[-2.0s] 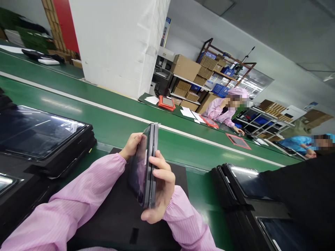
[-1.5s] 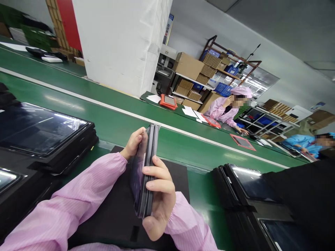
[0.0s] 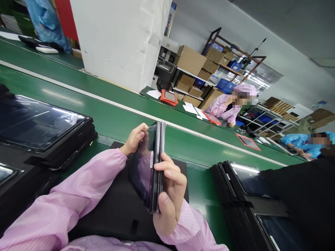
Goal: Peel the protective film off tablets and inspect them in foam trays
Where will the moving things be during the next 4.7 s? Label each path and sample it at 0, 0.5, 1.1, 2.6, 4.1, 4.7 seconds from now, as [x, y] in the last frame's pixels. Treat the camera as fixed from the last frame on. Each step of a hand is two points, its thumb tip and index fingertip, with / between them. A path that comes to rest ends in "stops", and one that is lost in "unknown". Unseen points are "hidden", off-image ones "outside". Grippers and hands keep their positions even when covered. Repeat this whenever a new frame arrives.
black tablet with white label: [146, 166] [145, 165] [146, 165] [148, 158] [143, 184] [154, 162]
dark gray tablet: [160, 167] [160, 167] [160, 166] [166, 157] [157, 186] [178, 163]
right hand: [161, 195]/[165, 173] [165, 194]/[171, 172] [163, 189]/[174, 159] [170, 173]/[172, 148] [159, 199]/[165, 165] [182, 170]/[183, 146]

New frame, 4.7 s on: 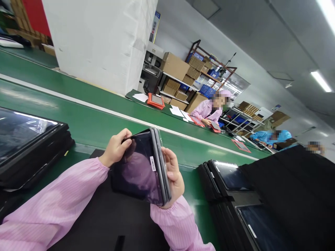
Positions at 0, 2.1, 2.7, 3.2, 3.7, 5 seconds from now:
black tablet with white label: [139, 167] [120, 164] [125, 165] [126, 163] [125, 164] [127, 169]
dark gray tablet: [163, 166] [130, 164] [136, 164] [137, 162] [137, 163] [137, 169]
left hand: [133, 138]/[127, 141] [130, 114]/[134, 125] [134, 115]/[142, 123] [134, 116]/[139, 124] [135, 116]/[141, 124] [139, 120]/[146, 129]
right hand: [167, 174]/[167, 150] [97, 229]/[130, 160] unknown

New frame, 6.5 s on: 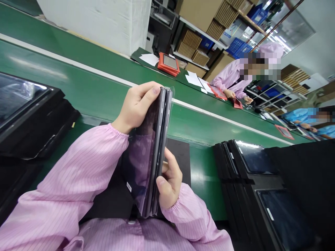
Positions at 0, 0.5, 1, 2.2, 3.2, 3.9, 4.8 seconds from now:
black tablet with white label: [145, 151] [140, 153] [139, 152] [140, 149] [140, 163] [140, 163] [144, 153]
dark gray tablet: [162, 151] [153, 155] [153, 152] [156, 150] [155, 163] [158, 164] [165, 152]
left hand: [159, 84]/[166, 99] [154, 82]/[163, 97] [154, 82]/[153, 93] [155, 83]/[153, 93] [171, 93]/[171, 102] [172, 95]/[172, 103] [158, 91]/[155, 97]
right hand: [155, 178]/[157, 144] [153, 175]/[155, 142] [147, 188]/[153, 142] [151, 181]/[157, 143] [138, 195]/[159, 151] [146, 190]/[164, 150] [162, 169]/[161, 145]

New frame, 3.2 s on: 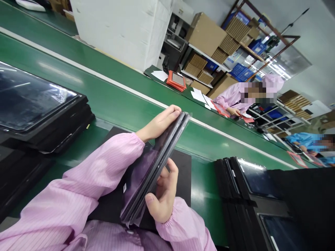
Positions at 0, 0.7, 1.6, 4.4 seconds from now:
black tablet with white label: [149, 167] [148, 167] [152, 159] hidden
dark gray tablet: [162, 169] [163, 170] [170, 161] hidden
left hand: [180, 110]/[179, 116] [181, 112]/[179, 117] [169, 107]/[165, 111] unknown
right hand: [146, 196]/[166, 158] [152, 193]/[169, 159] [166, 175]/[167, 153] outside

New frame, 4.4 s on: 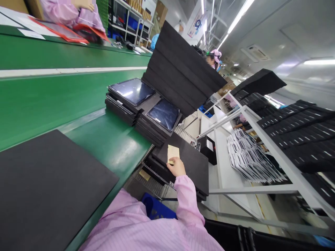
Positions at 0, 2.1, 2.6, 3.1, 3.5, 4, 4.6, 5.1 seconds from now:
yellow sticker sheet: [173, 155] [166, 154] [166, 156] [138, 174] stops
right hand: [167, 162]/[169, 160] [160, 162]/[162, 161] [165, 159]/[167, 157] [98, 154]/[101, 157] unknown

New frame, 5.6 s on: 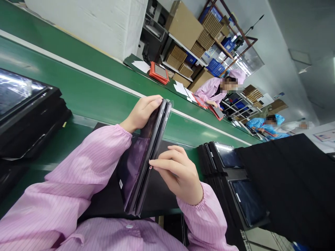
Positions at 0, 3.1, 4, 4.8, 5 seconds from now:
black tablet with white label: [139, 155] [141, 155] [132, 148] [142, 162] [144, 163]
left hand: [162, 97]/[160, 111] [161, 99]/[156, 110] [148, 86]/[147, 102] [164, 95]/[167, 107] [163, 98]/[165, 111]
right hand: [157, 163]/[149, 165] [250, 224]/[250, 220] [142, 121]/[153, 118] [151, 136]/[165, 91] [154, 138]/[166, 96]

